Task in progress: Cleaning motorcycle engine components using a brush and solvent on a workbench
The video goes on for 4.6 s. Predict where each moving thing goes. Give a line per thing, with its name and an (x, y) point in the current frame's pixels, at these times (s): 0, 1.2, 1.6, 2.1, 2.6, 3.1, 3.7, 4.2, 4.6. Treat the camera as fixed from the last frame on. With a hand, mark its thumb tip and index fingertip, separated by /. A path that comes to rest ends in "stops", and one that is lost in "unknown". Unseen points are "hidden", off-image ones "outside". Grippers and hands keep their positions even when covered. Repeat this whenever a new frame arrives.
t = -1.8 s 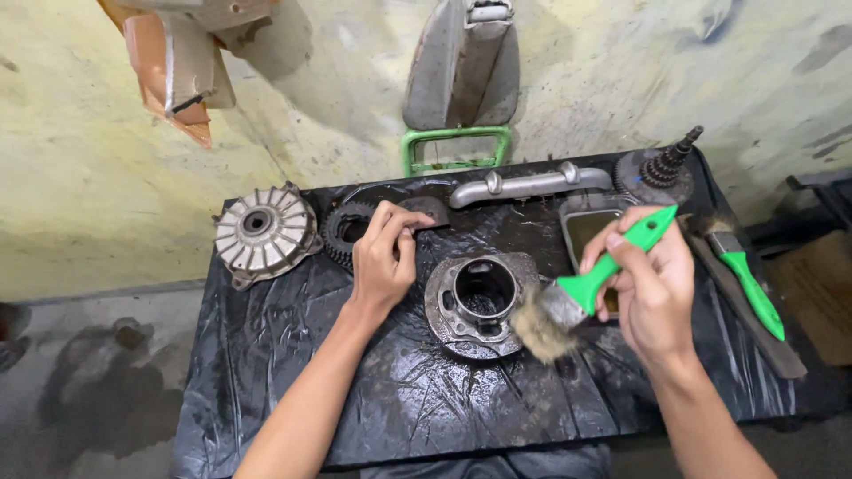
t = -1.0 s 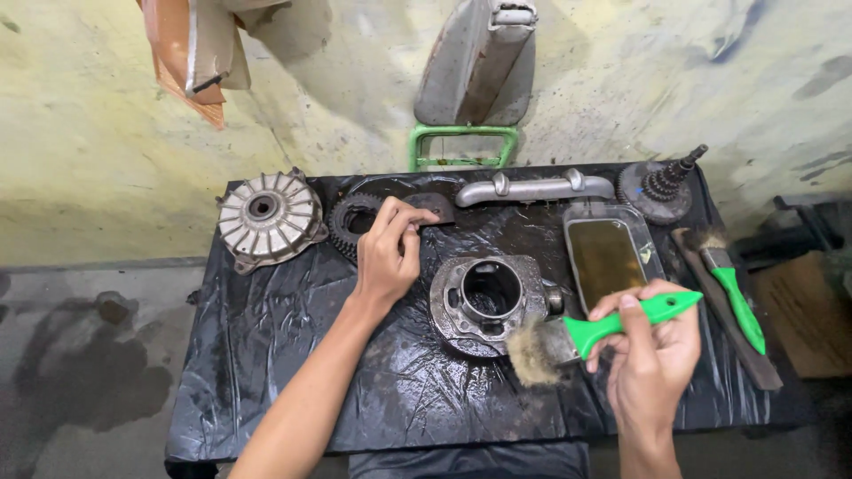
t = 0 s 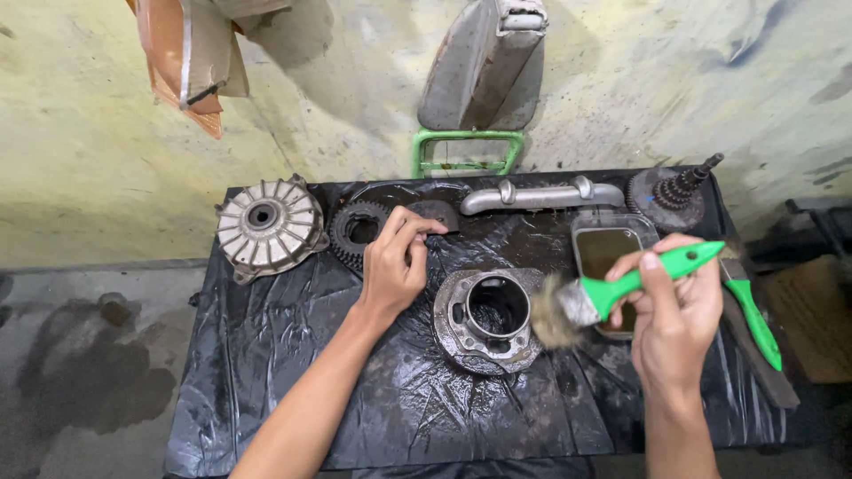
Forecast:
green-handled paintbrush: (618, 289) (611, 370) (637, 319) (630, 247) (583, 225) (480, 242) (446, 272) (436, 282) (407, 277)
left hand: (415, 238)/(442, 229) (422, 245)/(448, 235) (422, 245)/(448, 235) (422, 244)/(448, 236) (426, 238)/(451, 237) (408, 231)/(436, 222) (392, 220)/(410, 207) (391, 219)/(404, 216) (390, 214)/(373, 178)
right hand: (648, 256)/(664, 255) (646, 345)/(671, 346) (674, 300)/(694, 308) (664, 208)/(676, 212) (602, 182)/(603, 173) (496, 201)/(498, 183) (432, 250)/(429, 233) (420, 259)/(417, 249) (382, 251)/(380, 236)

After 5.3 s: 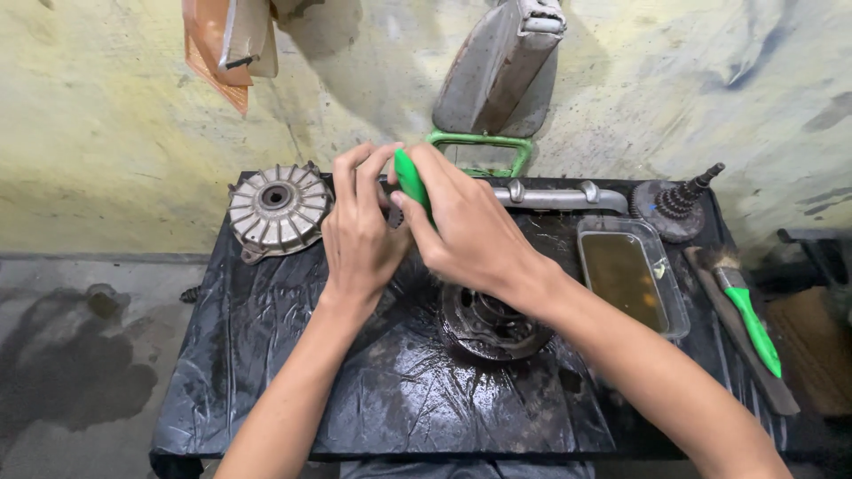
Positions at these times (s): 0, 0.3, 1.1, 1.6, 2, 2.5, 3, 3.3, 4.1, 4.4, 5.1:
green-handled paintbrush: (418, 202) (439, 222) (458, 227) (454, 243) (443, 258) (420, 293) (411, 286) (415, 325) (578, 377) (589, 384) (585, 389)
left hand: (397, 196)/(395, 144) (396, 181)/(367, 137) (407, 204)/(414, 179) (405, 202)/(415, 179) (401, 197)/(412, 173) (353, 166)/(362, 140) (367, 189)/(377, 167) (369, 193)/(379, 171) (394, 204)/(406, 189) (489, 351)/(494, 238) (448, 253)/(456, 196)
right hand: (395, 196)/(395, 175) (423, 184)/(422, 167) (450, 193)/(451, 179) (438, 221)/(436, 207) (428, 229)/(426, 216) (402, 272)/(398, 257) (396, 285)/(387, 265) (403, 336)/(406, 330) (586, 387)/(589, 377) (596, 396)/(609, 388) (595, 405)/(607, 394)

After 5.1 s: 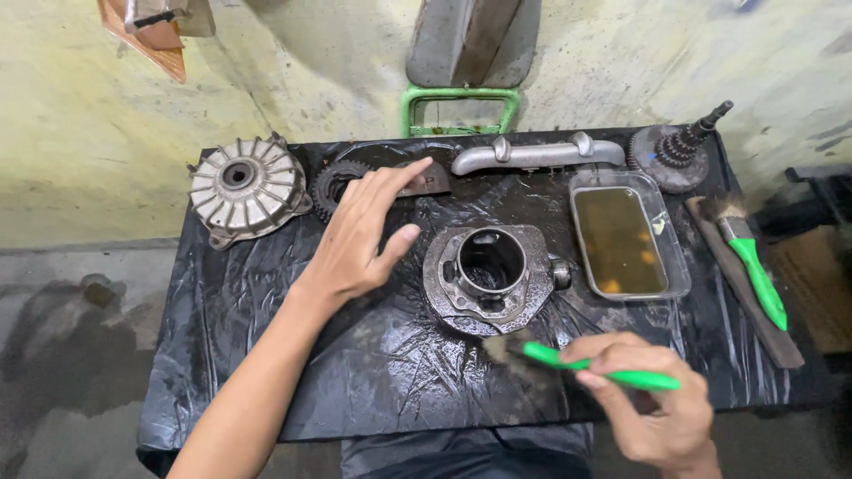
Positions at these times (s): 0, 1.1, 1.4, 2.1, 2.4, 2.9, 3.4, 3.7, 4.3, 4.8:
green-handled paintbrush: (572, 363) (639, 319) (646, 313) (665, 265) (624, 183) (576, 190) (575, 195) (577, 197) (569, 189) (568, 189)
left hand: (417, 228)/(425, 162) (360, 177)/(384, 171) (363, 180)/(386, 172) (360, 179)/(384, 172) (360, 179)/(383, 171) stops
right hand: (583, 379)/(596, 368) (679, 318)/(706, 314) (689, 310)/(717, 315) (713, 253)/(741, 258) (652, 148)/(671, 142) (585, 143)/(584, 132) (593, 145)/(592, 142) stops

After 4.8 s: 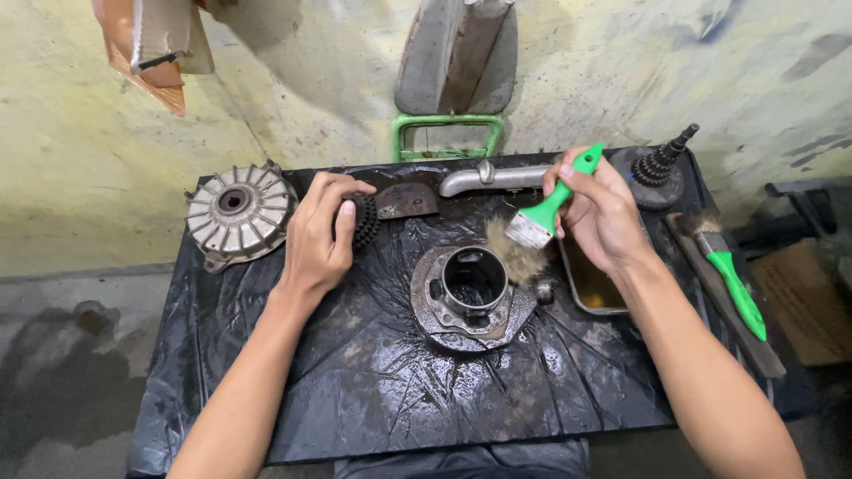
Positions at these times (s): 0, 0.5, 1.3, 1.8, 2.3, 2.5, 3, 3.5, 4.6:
green-handled paintbrush: (549, 209) (551, 208) (559, 211) (551, 209) (548, 205) (551, 210) (547, 205) (553, 208) (507, 218)
left hand: (347, 199)/(373, 190) (348, 200)/(375, 187) (351, 203)/(377, 191) (357, 207)/(382, 195) (358, 206)/(383, 195) (360, 205)/(384, 193) (360, 206)/(384, 201) (393, 234)/(390, 236) (376, 221)/(392, 220)
right hand: (566, 169)/(564, 165) (570, 166)/(571, 164) (573, 167)/(573, 162) (568, 168)/(567, 164) (569, 169)/(567, 166) (567, 170)/(563, 166) (566, 168)/(565, 166) (574, 168)/(573, 161) (525, 178)/(544, 164)

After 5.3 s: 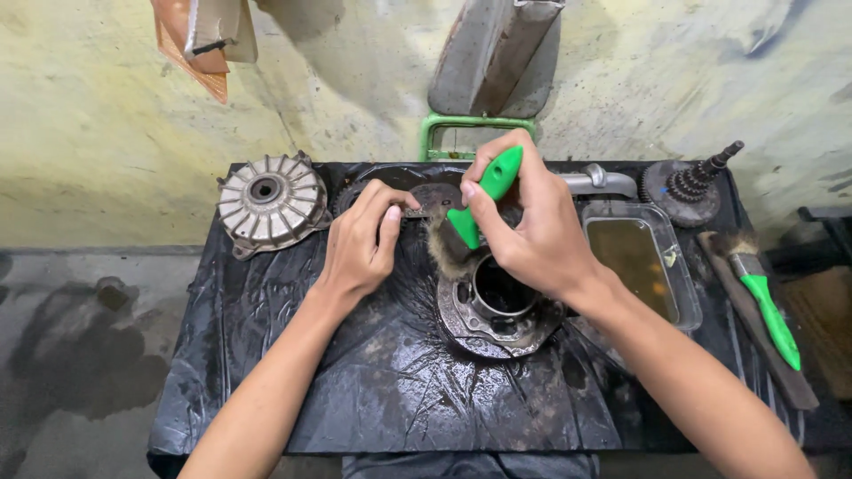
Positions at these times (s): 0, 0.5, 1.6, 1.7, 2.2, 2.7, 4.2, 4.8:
green-handled paintbrush: (474, 216) (475, 207) (634, 311) (642, 315) (658, 320) (640, 267) (635, 330) (623, 264)
right hand: (470, 185)/(481, 175) (476, 170)/(485, 156) (663, 285)/(695, 291) (678, 289)/(711, 296) (710, 300)/(734, 316) (687, 254)/(712, 258) (678, 326)/(711, 339) (662, 257)/(686, 266)

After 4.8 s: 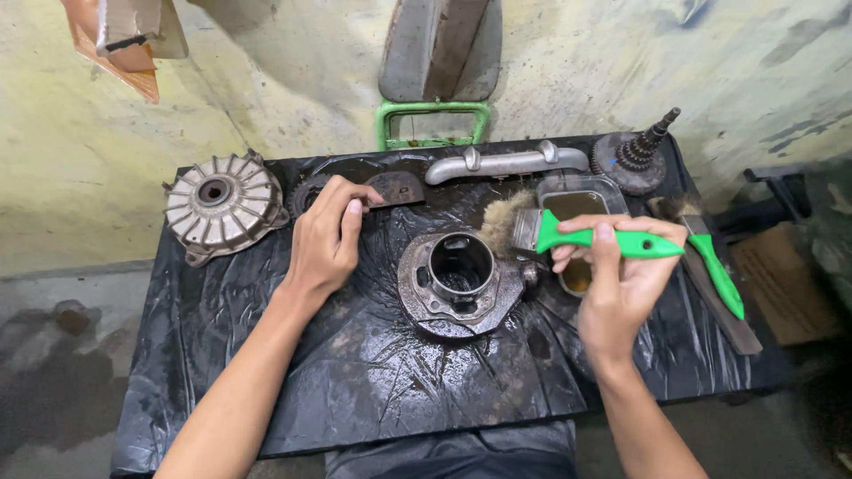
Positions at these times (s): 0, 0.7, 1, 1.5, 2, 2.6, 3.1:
green-handled paintbrush: (572, 236) (572, 238) (575, 230) (570, 233) (597, 277) (596, 285) (556, 380)
right hand: (607, 225)/(630, 232) (600, 221)/(621, 225) (604, 208)/(628, 215) (604, 217)/(626, 227) (640, 258)/(663, 268) (634, 268)/(662, 274) (589, 381)/(619, 389)

